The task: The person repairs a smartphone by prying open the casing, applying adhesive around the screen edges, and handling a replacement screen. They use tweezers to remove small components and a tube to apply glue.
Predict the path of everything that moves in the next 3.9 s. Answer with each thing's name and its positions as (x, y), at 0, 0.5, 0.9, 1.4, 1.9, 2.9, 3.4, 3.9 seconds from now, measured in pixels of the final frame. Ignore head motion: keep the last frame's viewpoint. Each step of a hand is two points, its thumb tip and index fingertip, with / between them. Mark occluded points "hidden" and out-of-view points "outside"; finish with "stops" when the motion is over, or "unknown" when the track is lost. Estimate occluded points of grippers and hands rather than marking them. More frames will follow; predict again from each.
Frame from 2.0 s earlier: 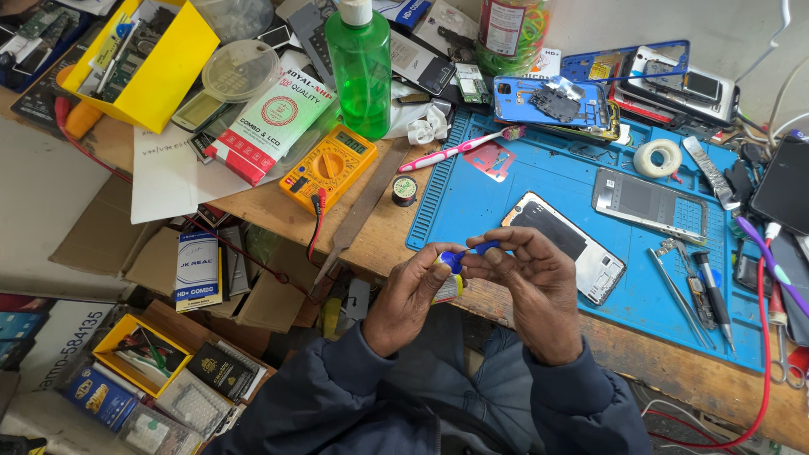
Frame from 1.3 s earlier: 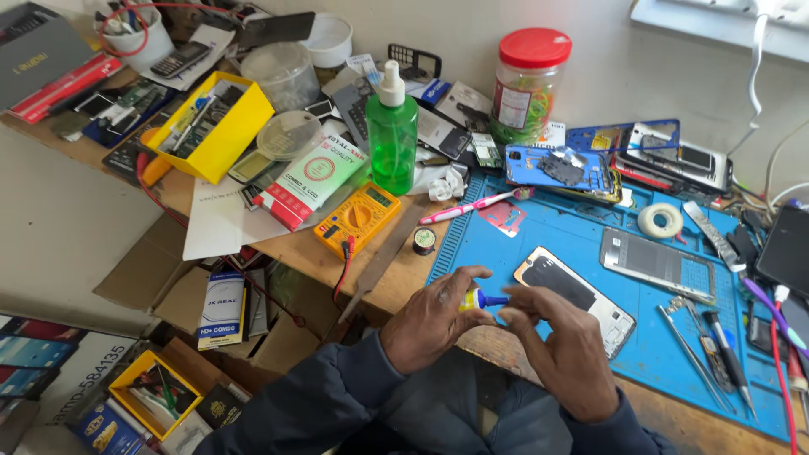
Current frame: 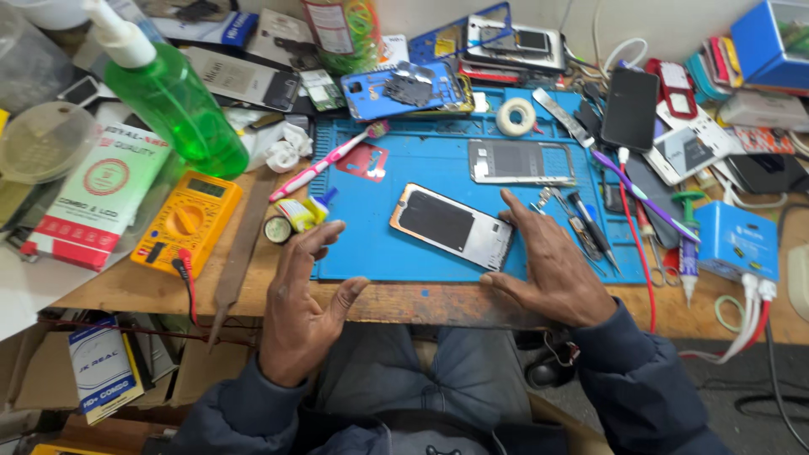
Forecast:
opened smartphone body with battery: (451, 226) (454, 207) (447, 195) (461, 231) (474, 222) stops
Mican replacement phone screen: (244, 77) (244, 77) (244, 77) (244, 77) (244, 77) outside (473, 257) (450, 277)
gray phone back cover: (134, 76) (134, 76) (134, 76) (134, 76) (125, 86) (105, 110) stops
left hand: (366, 277)/(339, 221) (360, 261)/(326, 212) (335, 245)/(291, 199) (19, 66)/(4, 55) (198, 63)/(229, 40) outside (414, 232)/(506, 199) (371, 238)/(428, 210)
right hand: (486, 282)/(508, 192) (482, 258)/(505, 171) (503, 277)/(560, 203) (507, 243)/(500, 195) (511, 238)/(507, 194) (505, 252)/(527, 189) (522, 256)/(489, 233) (477, 303)/(456, 283)

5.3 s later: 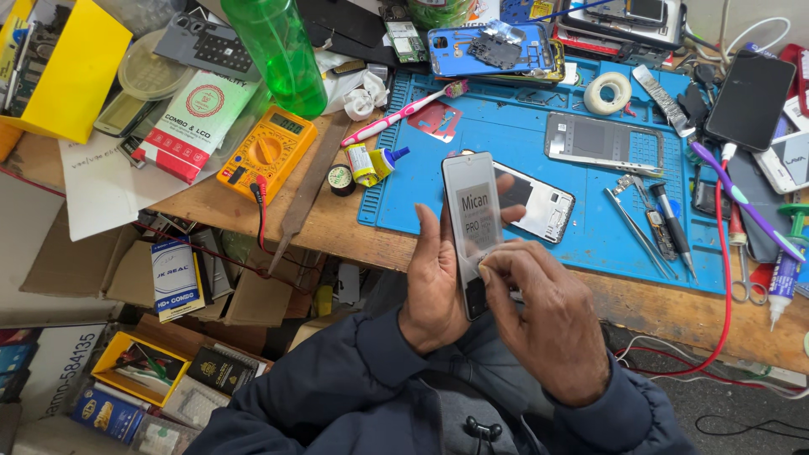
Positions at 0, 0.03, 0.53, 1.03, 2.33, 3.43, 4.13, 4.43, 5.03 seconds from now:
opened smartphone body with battery: (525, 202) (525, 202) (525, 202) (525, 202) (525, 202) (525, 202) (495, 193) (493, 174) (496, 183)
Mican replacement phone screen: (477, 234) (477, 235) (481, 266) (477, 253) (501, 264) (578, 273) (662, 208) (649, 213) (714, 217)
left hand: (411, 207)/(489, 177) (414, 204)/(497, 180) (425, 210)/(518, 210) (432, 206)/(507, 199) (474, 219)/(530, 210) (521, 317)/(540, 297) (440, 154)/(439, 127) (388, 136)/(440, 115) (407, 155)/(503, 122)
right hand: (487, 275)/(494, 263) (489, 271)/(497, 260) (628, 145)/(644, 149) (775, 281)/(763, 268) (557, 297)/(520, 285) (615, 310)/(569, 255) (700, 233)/(665, 189) (679, 242)/(647, 195) (726, 254)/(716, 204)

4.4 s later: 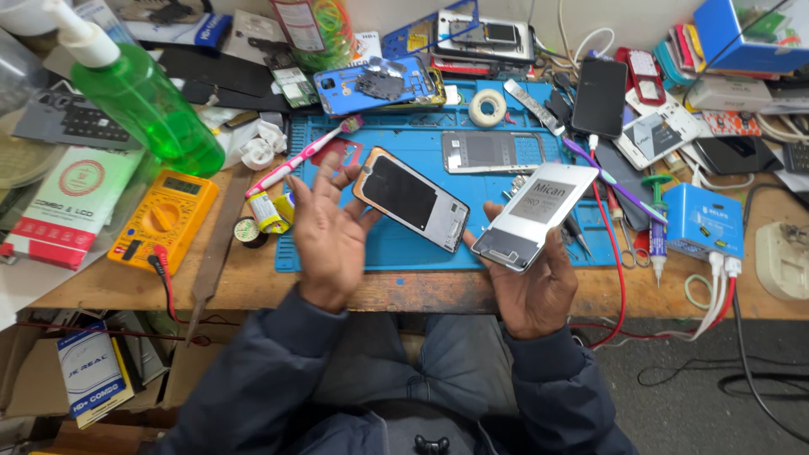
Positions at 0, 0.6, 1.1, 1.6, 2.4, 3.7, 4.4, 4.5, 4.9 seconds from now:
opened smartphone body with battery: (411, 200) (407, 209) (413, 224) (398, 220) (395, 221) (393, 225) hidden hidden hidden
Mican replacement phone screen: (535, 215) (578, 211) (461, 208) (441, 203) (431, 207) (424, 212) (416, 221) (416, 225) (415, 212)
left hand: (292, 183)/(343, 156) (312, 198)/(398, 155) (326, 195)/(419, 167) (317, 192)/(406, 163) (322, 191)/(407, 164) (331, 191)/(410, 165) (341, 188)/(413, 162) (350, 188)/(419, 166) (374, 182)/(419, 161)
right hand: (558, 236)/(530, 199) (590, 240)/(577, 200) (477, 233)/(484, 188) (453, 234)/(462, 187) (446, 234)/(451, 191) (439, 239)/(446, 195) (432, 244)/(439, 199) (432, 248)/(438, 203) (474, 243)/(471, 220)

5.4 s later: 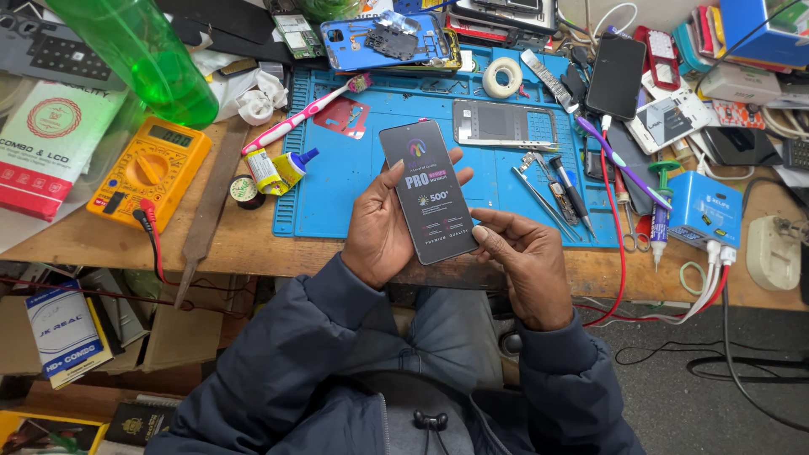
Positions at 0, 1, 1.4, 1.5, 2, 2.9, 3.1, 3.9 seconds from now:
Mican replacement phone screen: (429, 191) (438, 212) (452, 207) (450, 208) (487, 161) hidden hidden hidden
left hand: (397, 162)/(431, 138) (435, 189)/(441, 135) (430, 168)/(440, 144) (432, 168)/(437, 149) (440, 184)/(450, 182) (327, 165)/(405, 139) (327, 177)/(395, 149) (331, 172)/(401, 147)
right hand: (478, 234)/(474, 214) (467, 247)/(470, 213) (468, 245)/(474, 215) (466, 246)/(473, 219) (500, 200)/(493, 187) (465, 229)/(469, 204) (467, 230)/(467, 210) (458, 237)/(451, 215)

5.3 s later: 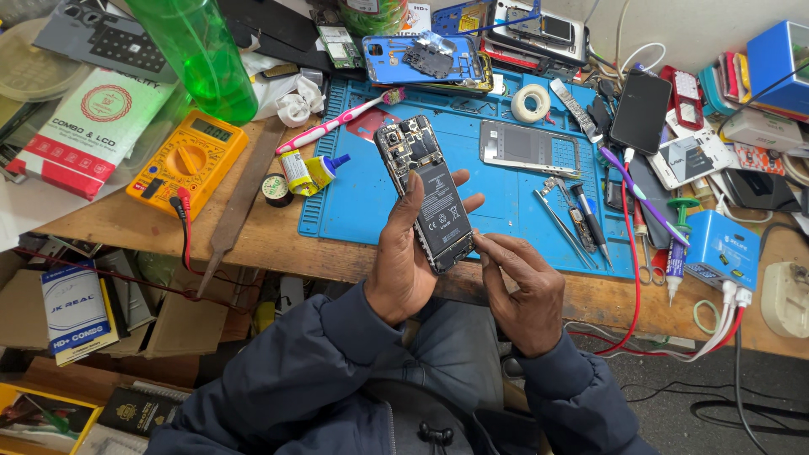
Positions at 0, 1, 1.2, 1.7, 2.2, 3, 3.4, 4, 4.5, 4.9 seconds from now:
left hand: (405, 183)/(443, 167) (388, 172)/(427, 159) (385, 170)/(426, 159) (385, 169)/(423, 159) (396, 178)/(434, 161) (413, 199)/(451, 165) (415, 195)/(455, 170) (417, 198)/(457, 172) (429, 213)/(463, 177) (426, 220)/(457, 178)
right hand: (485, 256)/(477, 232) (488, 259)/(472, 228) (487, 259)/(471, 229) (489, 259)/(469, 229) (503, 271)/(474, 230) (508, 279)/(486, 237) (510, 262)/(504, 231) (495, 245)/(483, 235) stops

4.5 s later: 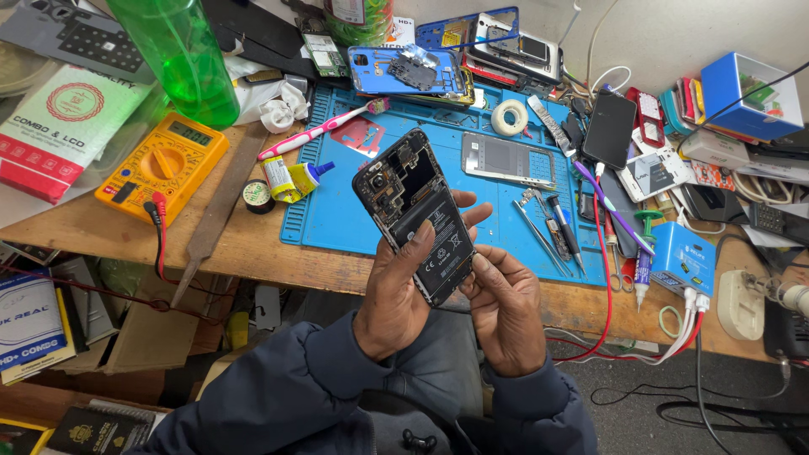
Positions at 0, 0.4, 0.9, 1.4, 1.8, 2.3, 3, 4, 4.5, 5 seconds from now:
opened smartphone body with battery: (416, 216) (414, 221) (406, 216) (411, 223) (405, 212) (409, 233) (412, 221) (483, 227) (476, 223) hidden
left hand: (423, 226)/(454, 192) (420, 233)/(448, 193) (406, 219)/(436, 188) (414, 229)/(443, 196) (399, 215)/(432, 187) (377, 208)/(429, 188) (417, 212)/(424, 189) (341, 205)/(332, 151) (460, 286)/(430, 218) (361, 207)/(364, 173)
right hand: (482, 259)/(471, 248) (479, 261)/(469, 249) (481, 258)/(467, 248) (475, 262)/(468, 252) (473, 257)/(464, 248) (470, 247)/(478, 231) (471, 261)/(484, 224) (472, 242)/(484, 212) (494, 269)/(522, 237) (666, 211)/(659, 208)

